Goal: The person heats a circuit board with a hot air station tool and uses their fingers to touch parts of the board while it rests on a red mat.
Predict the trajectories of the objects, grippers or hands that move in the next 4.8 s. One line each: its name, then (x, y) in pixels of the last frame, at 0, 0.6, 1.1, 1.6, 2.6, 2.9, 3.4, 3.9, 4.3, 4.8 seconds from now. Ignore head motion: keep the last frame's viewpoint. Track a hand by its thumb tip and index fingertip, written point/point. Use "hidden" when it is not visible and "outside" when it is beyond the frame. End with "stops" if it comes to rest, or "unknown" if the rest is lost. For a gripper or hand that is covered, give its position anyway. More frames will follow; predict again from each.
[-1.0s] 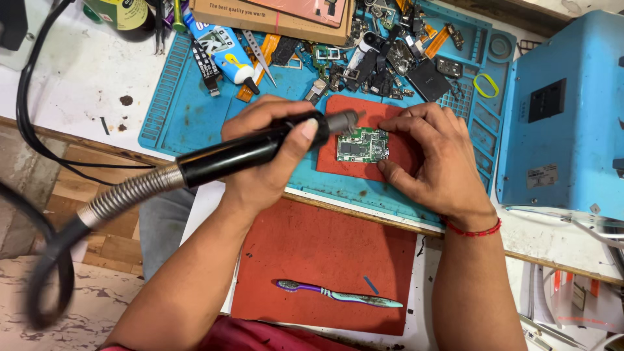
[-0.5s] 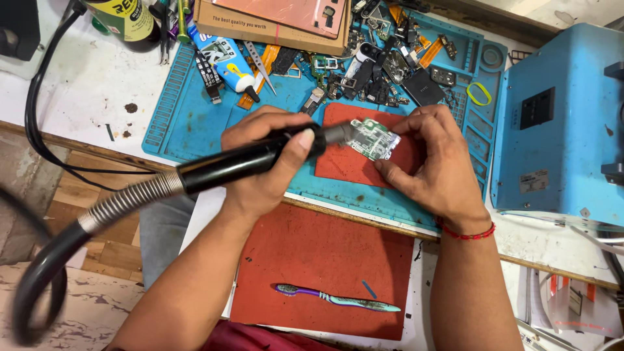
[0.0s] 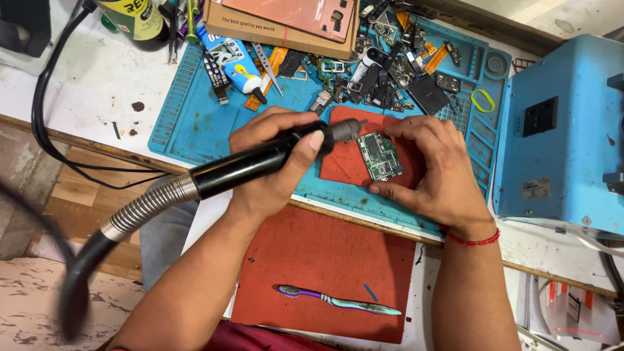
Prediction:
black hot air gun handpiece: (259, 160) (261, 165) (247, 153) (264, 167) (255, 157) (259, 162) (270, 165) (264, 158) (262, 158) (252, 154)
left hand: (322, 144)/(318, 126) (325, 154)/(322, 138) (309, 138)/(309, 122) (318, 156)/(322, 140) (316, 147)/(316, 129) (316, 150)/(317, 134) (321, 154)/(322, 137) (315, 147)/(318, 136) (323, 147)/(323, 133) (307, 134)/(308, 123)
right hand: (370, 193)/(389, 132) (381, 186)/(387, 131) (388, 185)/(392, 131) (395, 187)/(396, 131) (393, 192)/(384, 137) (392, 192)/(383, 137) (398, 190)/(389, 134) (397, 187)/(390, 136) (395, 187)/(388, 135) (369, 195)/(387, 131)

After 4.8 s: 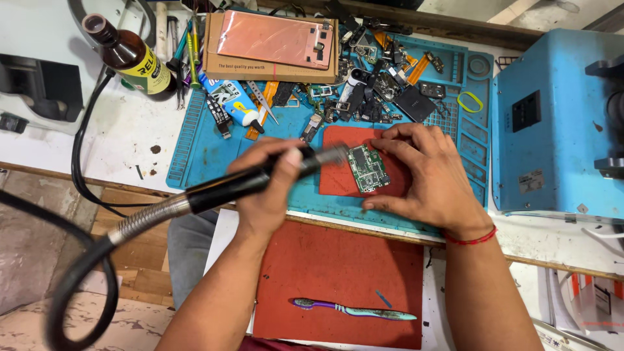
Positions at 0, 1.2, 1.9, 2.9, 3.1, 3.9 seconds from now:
black hot air gun handpiece: (251, 180) (268, 192) (266, 192) (263, 188) (256, 185) (263, 187)
left hand: (297, 157)/(299, 147) (315, 174)/(314, 159) (314, 177)/(315, 162) (315, 175)/(314, 160) (311, 169)/(309, 155) (316, 175)/(313, 156)
right hand: (365, 205)/(374, 144) (388, 181)/(379, 139) (380, 185)/(375, 137) stops

